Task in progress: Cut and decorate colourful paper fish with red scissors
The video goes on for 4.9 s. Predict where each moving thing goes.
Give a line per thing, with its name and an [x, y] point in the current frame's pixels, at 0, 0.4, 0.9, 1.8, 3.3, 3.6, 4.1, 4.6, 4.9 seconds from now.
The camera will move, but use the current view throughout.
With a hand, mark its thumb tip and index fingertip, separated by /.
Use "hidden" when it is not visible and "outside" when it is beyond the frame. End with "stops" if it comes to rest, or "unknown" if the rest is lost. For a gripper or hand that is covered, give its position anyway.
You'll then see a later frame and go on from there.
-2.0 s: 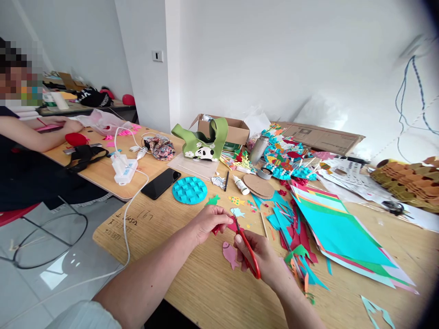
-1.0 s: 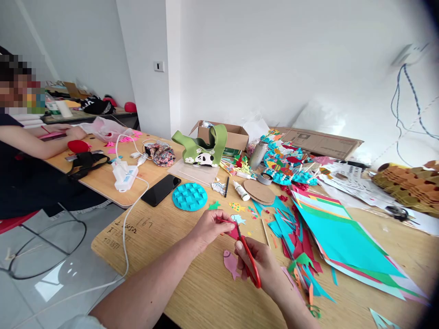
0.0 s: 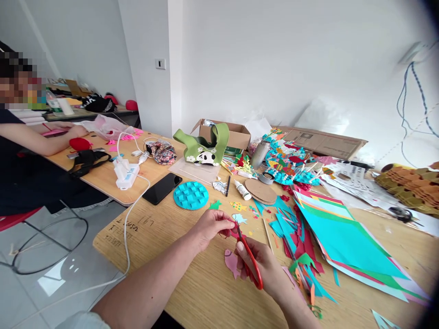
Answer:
right hand: [232, 245]/[239, 261] [232, 245]/[238, 261] [232, 246]/[238, 260] [234, 242]/[237, 261] [235, 242]/[240, 261] [235, 241]/[239, 260] [235, 242]/[239, 260] [235, 242]/[240, 260] [239, 238]/[238, 259]

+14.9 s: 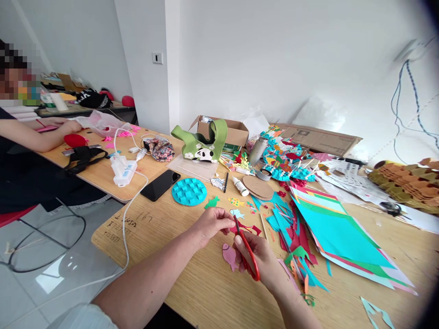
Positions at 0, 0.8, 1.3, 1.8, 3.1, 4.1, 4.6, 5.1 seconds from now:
red-handled scissors: [247, 249] [248, 251] [248, 250] [248, 251] [247, 250] [255, 243] [274, 233] [259, 239]
left hand: [238, 224]/[233, 224] [236, 226]/[232, 226] [238, 225]/[233, 225] [237, 226]/[233, 226] [236, 224]/[232, 224] [237, 224]/[234, 224] [238, 226]/[234, 226] [240, 236]/[238, 236]
right hand: [229, 239]/[237, 251] [230, 242]/[238, 254] [229, 240]/[238, 253] [229, 241]/[236, 253] [230, 240]/[237, 253] [241, 229]/[245, 245] [256, 223]/[259, 227] [240, 232]/[246, 230]

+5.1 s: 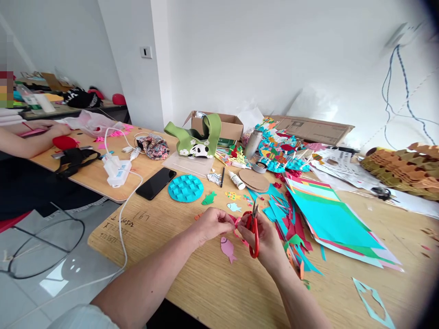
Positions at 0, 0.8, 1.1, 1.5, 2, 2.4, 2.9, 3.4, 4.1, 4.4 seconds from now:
red-handled scissors: [254, 230] [252, 231] [252, 237] [248, 230] [265, 222] [259, 226] [260, 228] [261, 226] [254, 228] [254, 228]
left hand: [237, 229]/[235, 229] [238, 230]/[233, 230] [236, 229]/[232, 229] [235, 229]/[231, 230] [230, 245]/[225, 245] [225, 243]/[220, 243] [223, 245]/[222, 247] [222, 246]/[223, 245] [223, 243]/[223, 244] [222, 242]/[223, 243]
right hand: [237, 225]/[242, 222] [236, 229]/[243, 224] [244, 235]/[247, 232] [246, 228]/[247, 228] [266, 221]/[267, 220] [263, 228]/[260, 227] [261, 227]/[262, 230] [261, 225]/[262, 228] [254, 227]/[255, 231] [255, 228]/[257, 231]

